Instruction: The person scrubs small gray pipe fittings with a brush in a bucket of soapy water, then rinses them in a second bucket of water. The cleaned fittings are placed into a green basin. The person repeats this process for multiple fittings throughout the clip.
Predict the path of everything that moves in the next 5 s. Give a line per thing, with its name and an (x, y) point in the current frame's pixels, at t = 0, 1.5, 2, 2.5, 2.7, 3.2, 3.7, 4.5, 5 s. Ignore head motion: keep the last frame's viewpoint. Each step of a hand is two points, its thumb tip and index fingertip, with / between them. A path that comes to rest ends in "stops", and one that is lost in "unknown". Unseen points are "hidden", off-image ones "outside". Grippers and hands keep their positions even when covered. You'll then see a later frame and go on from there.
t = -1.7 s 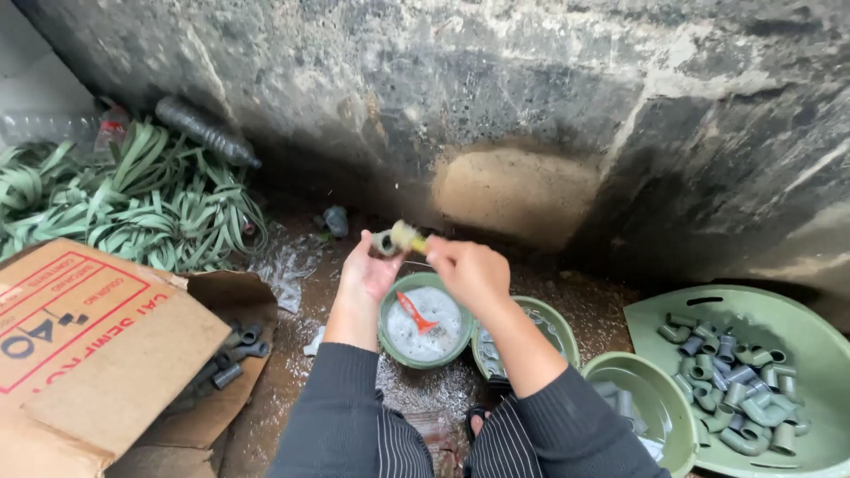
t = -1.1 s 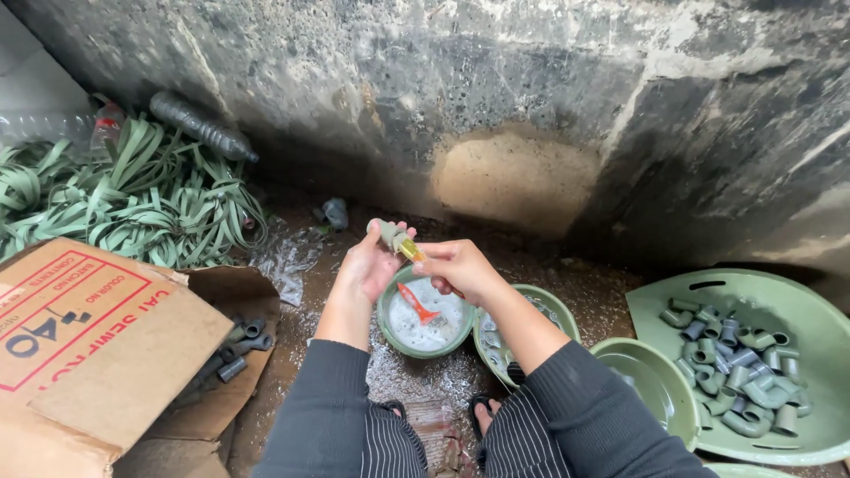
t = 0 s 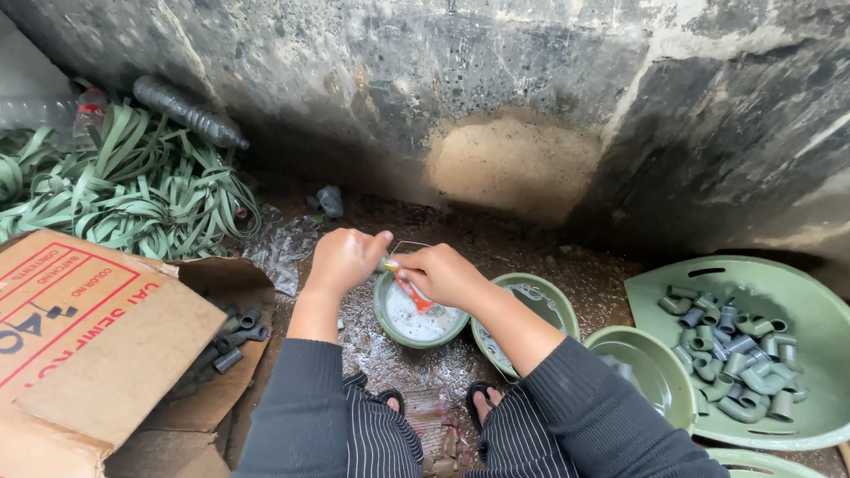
small yellow-handled brush: (394, 268) (429, 226) (392, 256) (400, 256) (432, 247) (419, 257) (453, 255) (453, 277) (448, 261)
gray-green pipe elbow: (382, 260) (371, 250) (381, 254) (388, 254) (374, 247) (393, 249) (393, 233) (433, 276) (451, 296)
left hand: (390, 238)/(374, 263) (377, 225)/(380, 254) (396, 232)/(387, 248) (395, 234)/(390, 246) (378, 227)/(372, 242) (398, 232)/(392, 249) (390, 217)/(399, 233) (416, 322)/(417, 326) (466, 302)/(458, 285)
right hand: (398, 275)/(387, 269) (443, 239)/(434, 228) (407, 258)/(402, 265) (414, 266)/(410, 266) (448, 250)/(446, 260) (438, 262)/(435, 261) (475, 250)/(475, 259) (472, 271)/(475, 277) (466, 264)/(467, 265)

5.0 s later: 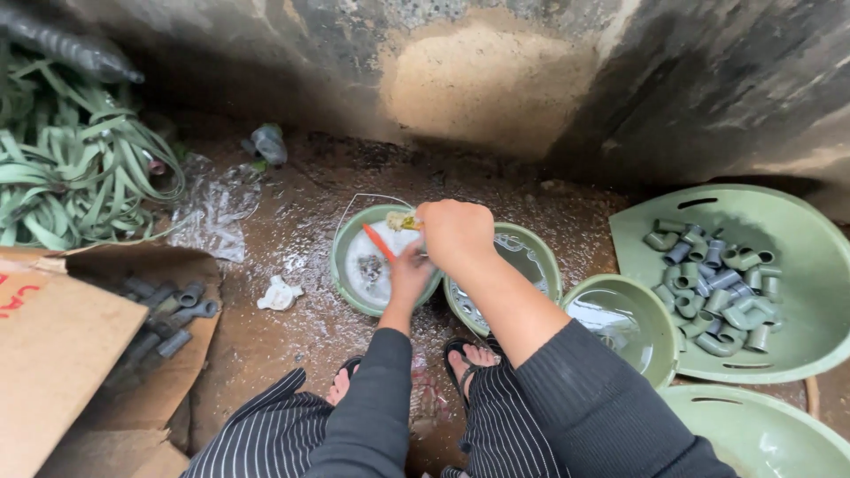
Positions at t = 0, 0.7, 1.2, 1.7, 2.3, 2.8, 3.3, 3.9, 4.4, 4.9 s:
small yellow-handled brush: (410, 222) (416, 267) (416, 267) (416, 267) (416, 267) (416, 267) (416, 267) hidden hidden hidden
wide orange-handled paintbrush: (381, 244) (381, 244) (381, 244) (381, 244) (381, 244) (381, 244) (381, 244) (408, 228) (429, 231) (432, 228)
gray-green pipe elbow: hidden hidden hidden hidden hidden hidden hidden (377, 252) (393, 260) (397, 266)
left hand: (435, 263)/(425, 244) (390, 280)/(391, 264) (398, 280)/(400, 287) (381, 279)/(385, 282) (384, 278)/(378, 269) (384, 270)/(370, 260) (373, 278)/(372, 273) (379, 257)/(375, 241) (379, 251)/(384, 243) (377, 253)/(387, 249)
right hand: (429, 233)/(430, 233) (518, 74)/(510, 70) unknown

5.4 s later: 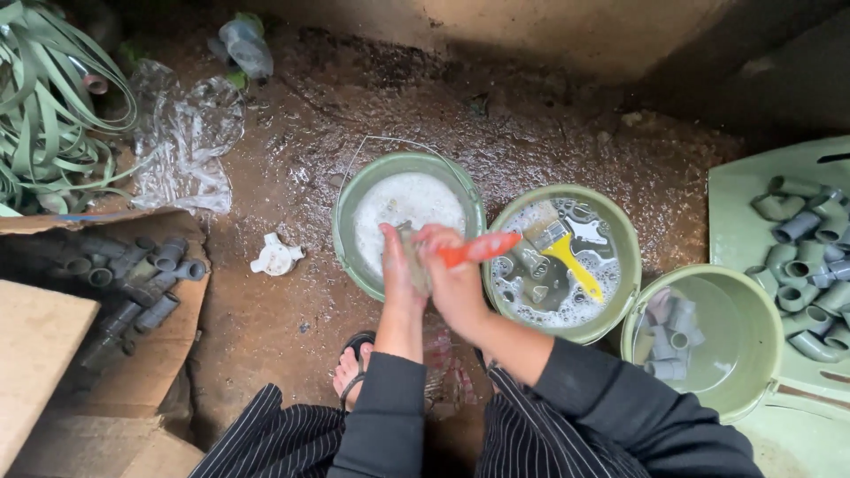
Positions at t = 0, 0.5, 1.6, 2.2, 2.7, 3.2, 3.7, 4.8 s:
small yellow-handled brush: hidden hidden hidden hidden (420, 218) (437, 241) (432, 265) (407, 263)
wide orange-handled paintbrush: (461, 252) (487, 201) (472, 207) (417, 214) (389, 213) stops
gray-green pipe elbow: (412, 258) (432, 237) (418, 240) (379, 252) (367, 246) (380, 253) (395, 261) (386, 256)
left hand: (384, 224)/(409, 216) (409, 216)/(436, 209) (392, 214)/(416, 211) (336, 233)/(384, 235) (335, 237)/(384, 237) (425, 211)/(404, 236) (413, 225)/(404, 261) (378, 235)/(385, 246)
right hand: (424, 236)/(431, 252) (450, 198)/(453, 213) (435, 207)/(438, 223) (401, 211)/(407, 200) (441, 246)/(426, 232) (462, 248)/(446, 246) (463, 272)/(446, 259) (441, 277)/(423, 262)

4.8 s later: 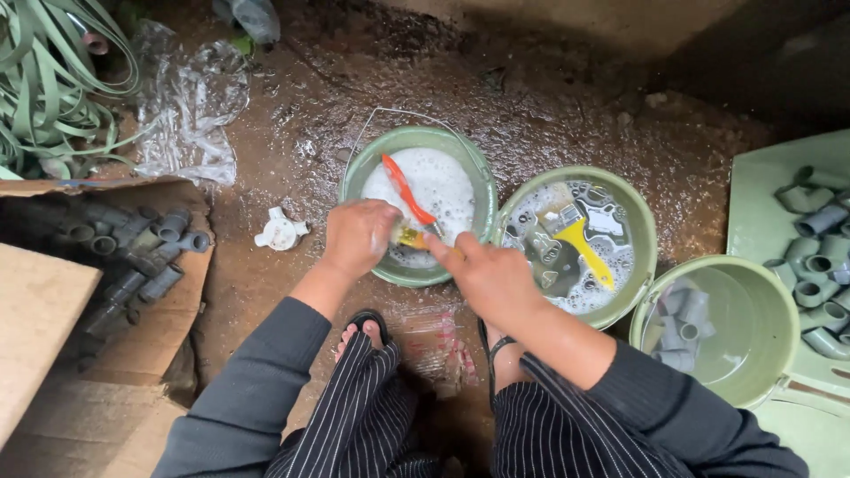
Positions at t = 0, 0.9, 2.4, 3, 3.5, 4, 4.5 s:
small yellow-handled brush: (417, 239) (448, 233) (470, 227) (440, 247) (456, 211) (464, 206) (472, 207)
gray-green pipe elbow: (394, 232) (409, 210) hidden (409, 244) (397, 235) stops
left hand: (387, 210)/(394, 222) (398, 202)/(431, 202) (406, 246)/(411, 228) (405, 254)/(422, 222) (398, 252)/(404, 218) (414, 248)/(406, 215) (411, 249)/(419, 226)
right hand: (452, 255)/(434, 239) (472, 244)/(444, 225) (501, 247)/(486, 234) (468, 257)/(448, 244) (485, 242)/(468, 233) (491, 236)/(480, 237) (488, 235)/(483, 231)

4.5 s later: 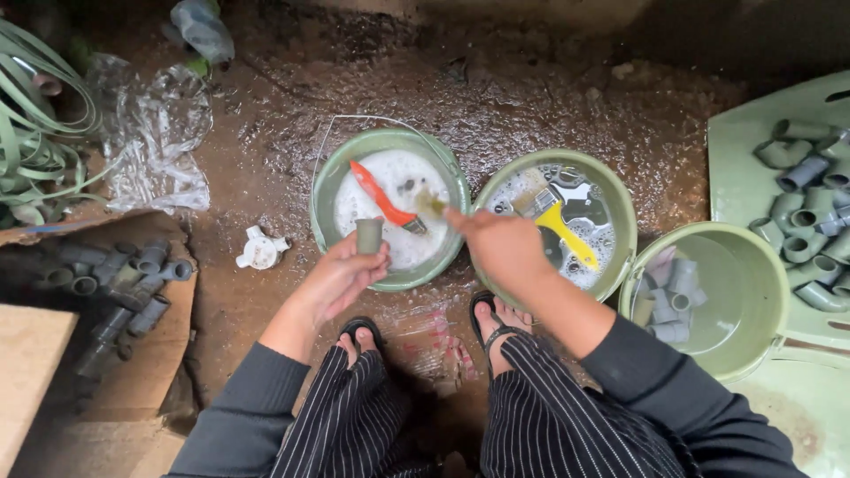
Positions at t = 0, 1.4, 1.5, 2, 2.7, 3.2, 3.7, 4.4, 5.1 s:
small yellow-handled brush: (438, 207) (387, 239) stops
wide orange-handled paintbrush: (384, 198) (384, 198) (368, 180) (430, 165) (463, 168) (444, 201) (407, 251) (427, 249) (428, 232)
gray-green pipe elbow: (369, 238) (545, 227) (545, 227) hidden hidden hidden hidden hidden hidden
blue-gray pipe elbow: hidden hidden hidden hidden hidden (378, 195) (374, 212) (369, 232) (369, 228)
left hand: (382, 257)/(389, 233) (376, 226)/(377, 220) (378, 231)/(380, 225) (407, 208)/(409, 175) (397, 247)/(406, 242) (389, 209)/(379, 178) (363, 209)/(382, 197) (360, 194)/(381, 202) (358, 216)/(374, 209)
right hand: (456, 234)/(451, 231) (400, 232)/(392, 182) (402, 236)/(394, 193) (450, 186)/(450, 162) (468, 184)/(469, 160) (440, 209)/(444, 195) (409, 249)/(416, 240) (419, 256)/(428, 248) (417, 233)/(425, 220)

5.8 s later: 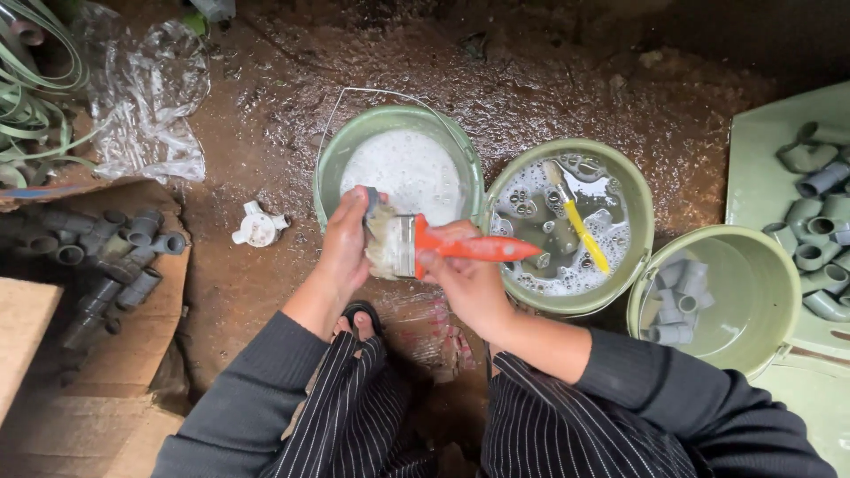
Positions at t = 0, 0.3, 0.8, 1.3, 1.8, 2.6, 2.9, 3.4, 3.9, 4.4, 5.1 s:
small yellow-handled brush: (405, 234) (405, 234) (405, 234) (405, 234) (405, 234) (405, 234) (395, 237) (378, 242) (420, 240) (411, 231) (446, 173)
wide orange-handled paintbrush: (448, 247) (463, 201) (442, 257) (452, 233) (423, 276) (424, 167) (409, 198) stops
blue-gray pipe elbow: (371, 206) (386, 209) (384, 227) (383, 226) (380, 224) (329, 213) (327, 220) (361, 236) (389, 227) (369, 189) (401, 212)
left hand: (361, 196)/(370, 194) (363, 194)/(387, 181) (368, 192)/(404, 195) (359, 190)/(396, 196) (363, 195)/(392, 193) (299, 193)/(339, 185) (290, 195)/(347, 188) (357, 196)/(376, 228) (388, 195)/(389, 224) (351, 180)/(400, 178) (410, 221)/(405, 199)
right hand: (425, 239)/(434, 226) (434, 206)/(441, 195) (417, 258)/(413, 255) (424, 241)/(427, 237) (423, 278)/(411, 276) (412, 177)/(418, 167) (377, 241)/(385, 223) (424, 247)/(416, 233) (441, 241)/(430, 239) (447, 257)/(443, 258) (472, 197)/(461, 180)

